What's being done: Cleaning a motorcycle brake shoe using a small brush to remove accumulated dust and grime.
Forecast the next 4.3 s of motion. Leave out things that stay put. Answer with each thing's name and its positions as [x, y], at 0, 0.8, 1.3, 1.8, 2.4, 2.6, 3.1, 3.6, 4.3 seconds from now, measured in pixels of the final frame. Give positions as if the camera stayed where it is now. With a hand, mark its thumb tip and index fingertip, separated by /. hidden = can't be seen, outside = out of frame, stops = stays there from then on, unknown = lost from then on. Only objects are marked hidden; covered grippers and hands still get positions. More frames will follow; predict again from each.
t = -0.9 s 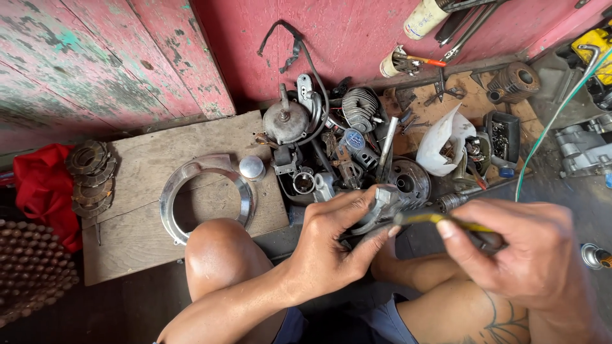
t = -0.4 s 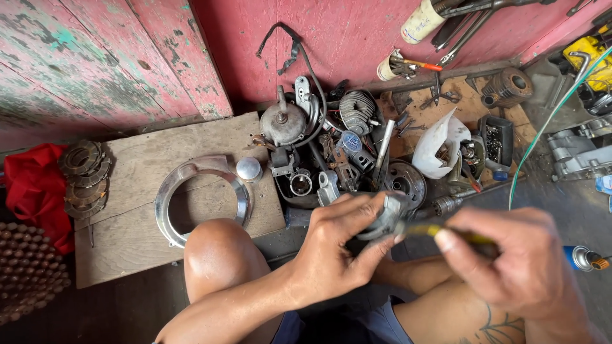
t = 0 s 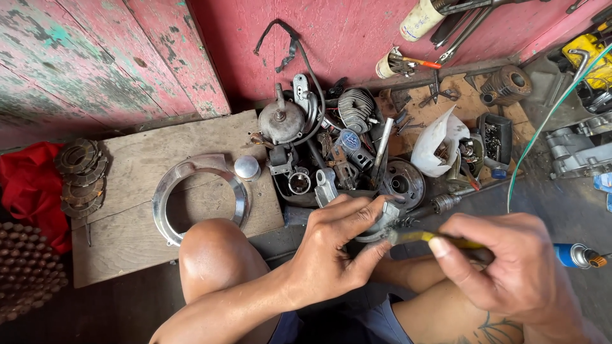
grey metal brake shoe: [368, 220] [372, 224] [372, 225] [371, 224] [368, 214] [354, 208] [339, 209] [333, 209] [328, 207]
small yellow-handled brush: [442, 240] [440, 229] [438, 227] [462, 215] [446, 225] [441, 225] [427, 224] [424, 224] [415, 219]
left hand: [392, 238]/[394, 197] [405, 244]/[400, 207] [405, 244]/[405, 215] [401, 241]/[388, 233] [395, 234]/[392, 207] [392, 227]/[384, 202] [384, 226]/[373, 195] [381, 225]/[365, 189] [377, 222]/[362, 189]
right hand: [433, 244]/[447, 257] [438, 237]/[444, 251] [435, 235]/[442, 249] [469, 228]/[456, 236] [440, 234]/[436, 200] [437, 234]/[440, 202] [418, 229]/[418, 202] [416, 229]/[421, 207] [407, 223]/[407, 207]

